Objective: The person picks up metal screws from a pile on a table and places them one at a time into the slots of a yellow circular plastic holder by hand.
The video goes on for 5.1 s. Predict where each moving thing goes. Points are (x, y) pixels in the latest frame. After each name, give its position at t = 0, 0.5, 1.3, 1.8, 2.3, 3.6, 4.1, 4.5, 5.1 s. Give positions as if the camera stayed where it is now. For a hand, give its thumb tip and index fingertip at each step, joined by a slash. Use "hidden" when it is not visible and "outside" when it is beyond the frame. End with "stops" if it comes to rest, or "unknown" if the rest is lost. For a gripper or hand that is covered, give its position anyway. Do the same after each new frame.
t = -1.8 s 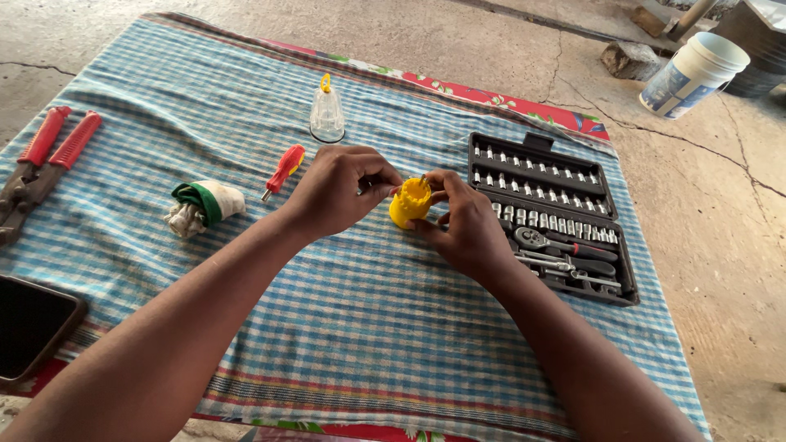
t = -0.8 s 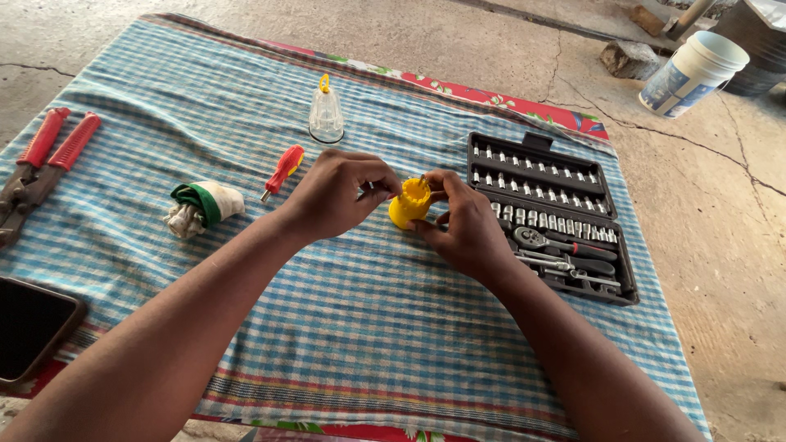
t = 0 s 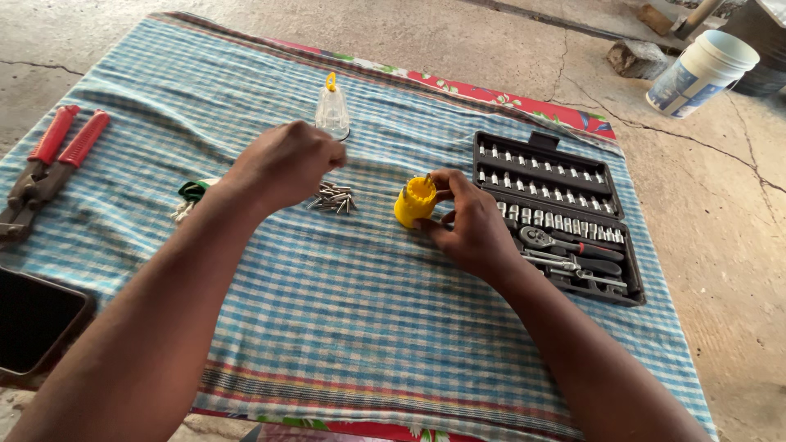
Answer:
small metal screw bit: hidden hidden hidden (389, 180) (409, 170) (418, 175) stops
left hand: (326, 162)/(341, 162) (300, 176)/(301, 178) (352, 174)/(355, 175) (390, 183)/(391, 175) (411, 168)/(410, 163) (414, 171)/(419, 169) (371, 146)/(379, 142) (329, 166)/(341, 162) (331, 174)/(346, 172)

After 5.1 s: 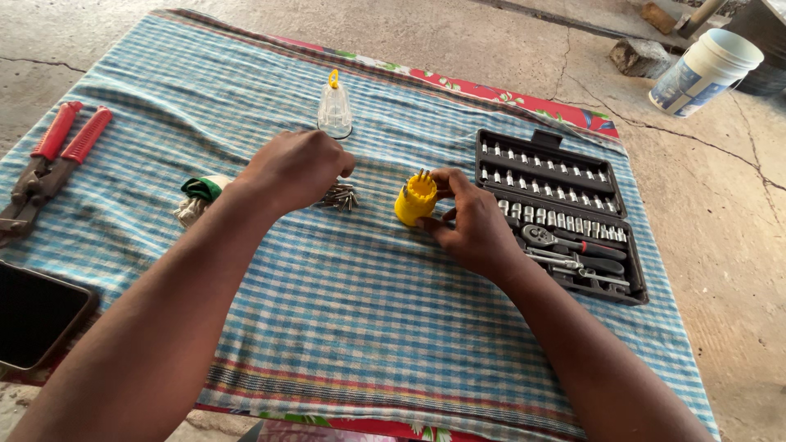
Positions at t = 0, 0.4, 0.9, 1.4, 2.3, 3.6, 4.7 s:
small metal screw bit: hidden hidden hidden (356, 167) (396, 188) (405, 187) (405, 183)
left hand: (333, 171)/(347, 169) (326, 171)/(342, 172) (319, 174)/(345, 168) (355, 170)/(364, 160) (394, 188)/(395, 179) (403, 193)/(406, 185) (401, 187)/(407, 174)

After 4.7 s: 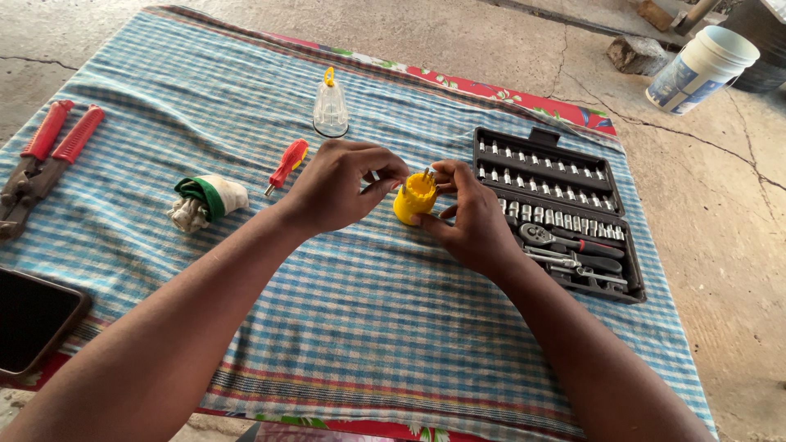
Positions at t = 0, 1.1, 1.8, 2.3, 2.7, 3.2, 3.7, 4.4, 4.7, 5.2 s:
small metal screw bit: hidden hidden hidden hidden hidden hidden hidden hidden (375, 180) (397, 187)
left hand: (399, 185)/(405, 173) (395, 184)/(401, 175) (311, 170)/(329, 162) (299, 164)/(319, 167) (297, 169)/(308, 174) (284, 173)/(290, 180) (282, 186)/(285, 189) (343, 170)/(339, 170) (372, 183)/(371, 178) (395, 191)/(399, 181)

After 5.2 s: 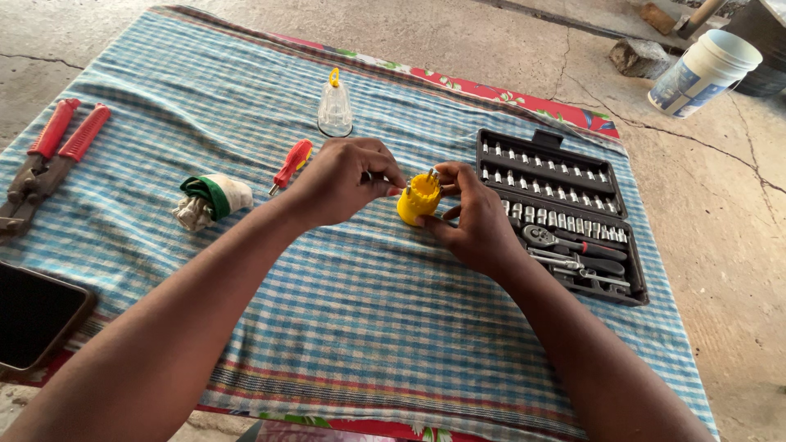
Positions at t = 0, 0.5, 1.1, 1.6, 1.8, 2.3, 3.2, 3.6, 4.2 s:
small metal screw bit: hidden hidden hidden hidden hidden hidden hidden (353, 182) (383, 178)
left hand: (398, 192)/(403, 183) (406, 187)/(404, 180) (409, 195)/(410, 188) (407, 190)/(411, 180) (407, 195)/(413, 185) (405, 199)/(411, 190) (334, 174)/(349, 173) (338, 177)/(349, 181) (377, 186)/(388, 172)

